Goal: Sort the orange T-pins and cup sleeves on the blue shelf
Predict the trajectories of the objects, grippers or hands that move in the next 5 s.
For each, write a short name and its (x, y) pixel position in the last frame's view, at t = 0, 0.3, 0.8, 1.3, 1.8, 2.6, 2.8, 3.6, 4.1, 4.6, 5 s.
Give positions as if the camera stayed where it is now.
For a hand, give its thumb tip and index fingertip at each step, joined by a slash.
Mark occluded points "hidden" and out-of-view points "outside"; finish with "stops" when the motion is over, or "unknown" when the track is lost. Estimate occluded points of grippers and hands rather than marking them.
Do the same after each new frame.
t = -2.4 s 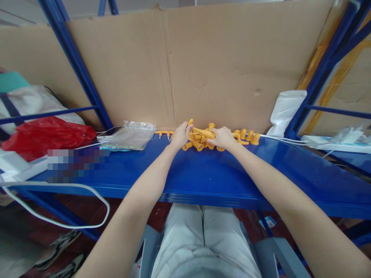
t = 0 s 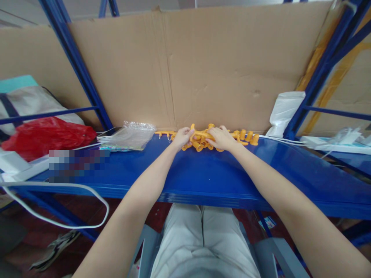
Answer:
orange T-pin with metal spiral: (192, 130) (198, 130) (194, 128) (193, 128) (192, 129) (187, 131) stops
orange cup sleeve: (206, 136) (208, 136) (209, 134) (206, 134) (206, 136) (214, 131) (221, 130) (249, 118) (270, 124) (258, 129) (254, 132)
right hand: (207, 138)/(207, 135) (208, 137)/(208, 137) (211, 137)/(211, 133) (211, 136)/(210, 133) (206, 138)/(208, 135) (215, 132)/(211, 130) (220, 131)/(219, 129) (246, 119)/(249, 117) (265, 123)/(267, 122) (252, 128)/(254, 130) (249, 132)/(252, 133)

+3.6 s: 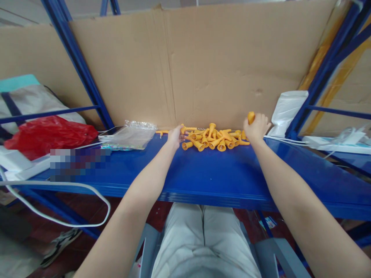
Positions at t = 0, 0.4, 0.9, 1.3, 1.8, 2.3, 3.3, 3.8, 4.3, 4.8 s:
orange T-pin with metal spiral: (187, 129) (187, 129) (187, 129) (187, 130) (187, 129) (187, 129) (190, 130) (194, 130) (205, 126) (207, 126)
orange cup sleeve: (251, 117) (272, 123) (260, 129) (256, 132) (253, 137) stops
left hand: (183, 125)/(185, 127) (184, 125)/(185, 127) (183, 126)/(185, 126) (183, 126)/(185, 127) (183, 126)/(185, 127) (184, 126)/(185, 127) (188, 125)/(186, 129) (194, 124)/(192, 130) (204, 134)/(201, 136) (210, 142)/(207, 143)
right hand: (247, 118)/(250, 117) (267, 123)/(269, 121) (254, 127)/(256, 130) (250, 132)/(254, 133) (250, 138)/(252, 139) (250, 139)/(252, 139) (243, 125)/(247, 124) (198, 146)/(190, 139) (207, 138)/(201, 130) (207, 139)/(202, 128)

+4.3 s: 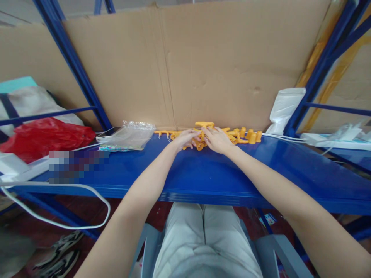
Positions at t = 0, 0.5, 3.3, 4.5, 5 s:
orange T-pin with metal spiral: (203, 125) (206, 125) (169, 131) stops
left hand: (203, 133)/(200, 135) (209, 141)/(205, 142) unknown
right hand: (205, 137)/(200, 129) (206, 138)/(200, 127) (208, 146)/(203, 137) (197, 151)/(192, 145) (197, 150)/(193, 145)

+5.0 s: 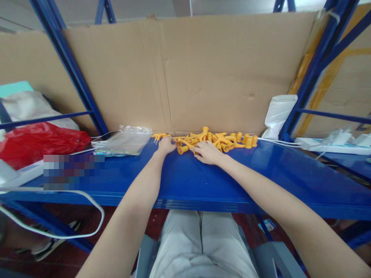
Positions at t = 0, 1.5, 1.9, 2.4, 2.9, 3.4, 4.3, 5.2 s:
orange T-pin with metal spiral: (185, 137) (185, 137) (185, 137) (184, 134) (186, 110) (208, 114) (188, 133) (189, 138)
orange cup sleeve: (176, 140) (176, 140) (176, 140) (175, 138) (181, 123) (203, 129) (203, 140) (204, 140)
left hand: (175, 144)/(175, 143) (167, 147)/(170, 141) (173, 145)/(177, 137) (175, 139)/(176, 137) (180, 128)/(178, 126) (202, 141)/(198, 137) (187, 131)/(186, 136) (192, 138)/(189, 142)
right hand: (194, 154)/(190, 150) (195, 153)/(189, 149) (195, 153)/(189, 149) (192, 154)/(190, 151) (195, 146)/(197, 151) (198, 132)/(198, 137) (202, 142)/(201, 139) (206, 143)/(204, 136)

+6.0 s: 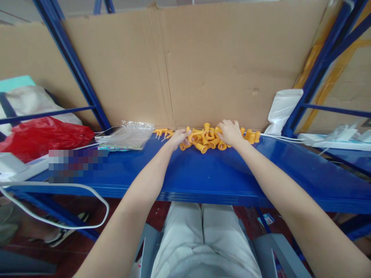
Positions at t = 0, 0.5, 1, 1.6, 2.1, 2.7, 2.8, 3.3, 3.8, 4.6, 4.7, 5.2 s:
orange T-pin with metal spiral: (190, 132) (191, 132) (191, 133) (190, 128) (195, 128) (209, 122) (210, 123) (209, 125) (177, 122) (166, 131) stops
orange cup sleeve: (219, 130) (251, 137) (248, 141) stops
left hand: (193, 131)/(191, 135) (195, 131)/(191, 136) (196, 131)/(191, 135) (192, 130)/(189, 131) (192, 125)/(191, 129) (200, 131)/(199, 133) (205, 136)/(202, 140) (208, 138)/(204, 142) (179, 127)/(179, 127) (170, 134)/(170, 133) (167, 134)/(169, 133) (171, 134)/(175, 130)
right hand: (218, 131)/(217, 128) (244, 132)/(249, 130) (245, 137)/(246, 138) (227, 128)/(225, 124) (200, 142)/(189, 135) (206, 135)/(202, 127) (207, 135)/(204, 127) (207, 135)/(204, 127) (208, 135)/(206, 124) (208, 138)/(204, 129) (208, 138)/(204, 129) (207, 139)/(202, 131)

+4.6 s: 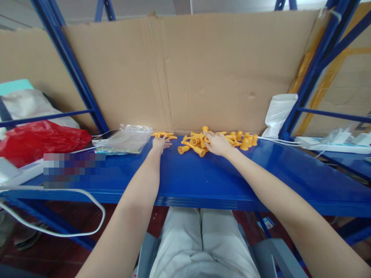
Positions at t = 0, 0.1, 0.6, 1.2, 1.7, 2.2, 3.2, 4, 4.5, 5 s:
orange T-pin and cup sleeve assembly: (199, 151) (199, 151) (199, 151) (199, 151) (198, 150) (195, 141) (199, 130) stops
left hand: (168, 137)/(169, 136) (166, 138)/(167, 136) (169, 138)/(173, 133) (170, 144)/(174, 143) (170, 143)/(174, 141) (181, 136)/(183, 139) (189, 130)/(185, 131) (189, 132)/(185, 132) (192, 132)/(187, 133) (189, 132)/(187, 134)
right hand: (206, 141)/(202, 132) (206, 141)/(202, 132) (205, 142)/(200, 134) (200, 147)/(199, 150) (197, 155)/(199, 148) (198, 144)/(194, 139) (208, 135)/(207, 127) (209, 135)/(205, 127) stops

